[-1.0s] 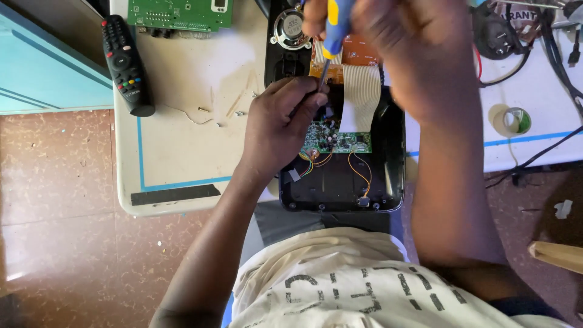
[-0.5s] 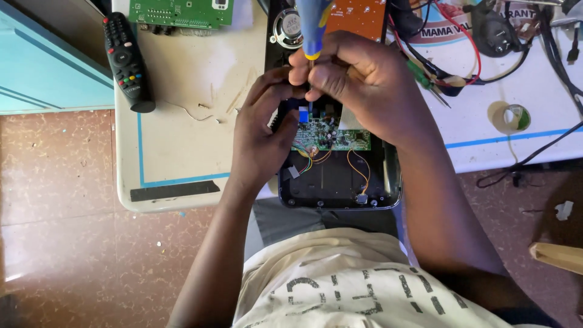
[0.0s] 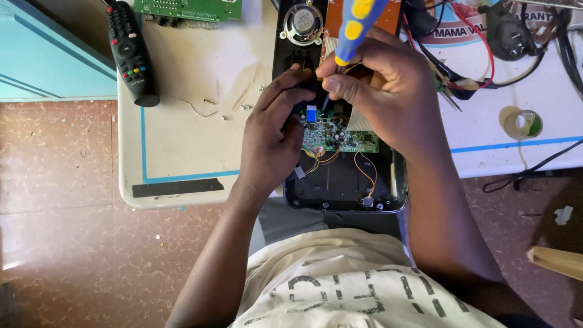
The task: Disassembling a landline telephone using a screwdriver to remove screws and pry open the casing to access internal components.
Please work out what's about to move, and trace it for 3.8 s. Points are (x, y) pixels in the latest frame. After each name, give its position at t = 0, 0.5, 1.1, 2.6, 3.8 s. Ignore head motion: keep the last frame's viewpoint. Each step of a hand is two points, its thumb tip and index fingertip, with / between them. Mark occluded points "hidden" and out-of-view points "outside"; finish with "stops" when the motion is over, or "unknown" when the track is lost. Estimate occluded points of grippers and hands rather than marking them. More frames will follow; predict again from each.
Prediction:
blue and yellow screwdriver: (344, 56) (415, 35) (455, 55) (467, 86) (451, 138)
small silver screw: hidden (306, 119) (309, 122) (269, 121) (269, 121)
left hand: (289, 125)/(314, 98) (324, 114)/(316, 112) (308, 124)/(308, 125) (246, 116)/(249, 118) (401, 160)/(402, 145)
right hand: (324, 77)/(323, 68) (371, 65)/(374, 50) (409, 79)/(409, 67) (428, 99)/(434, 90) (402, 143)/(423, 137)

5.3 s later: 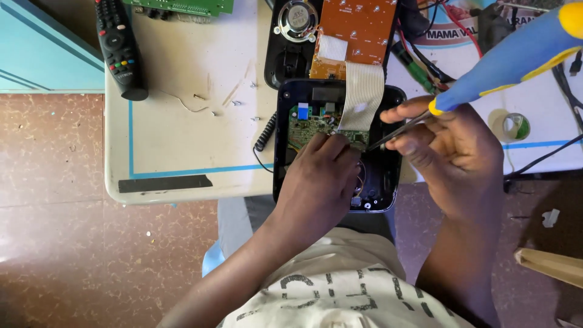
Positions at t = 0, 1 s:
blue and yellow screwdriver: (439, 106) (493, 119)
left hand: (352, 165)/(348, 171) (335, 169)/(338, 160)
right hand: (400, 138)/(406, 115) (442, 138)/(441, 125)

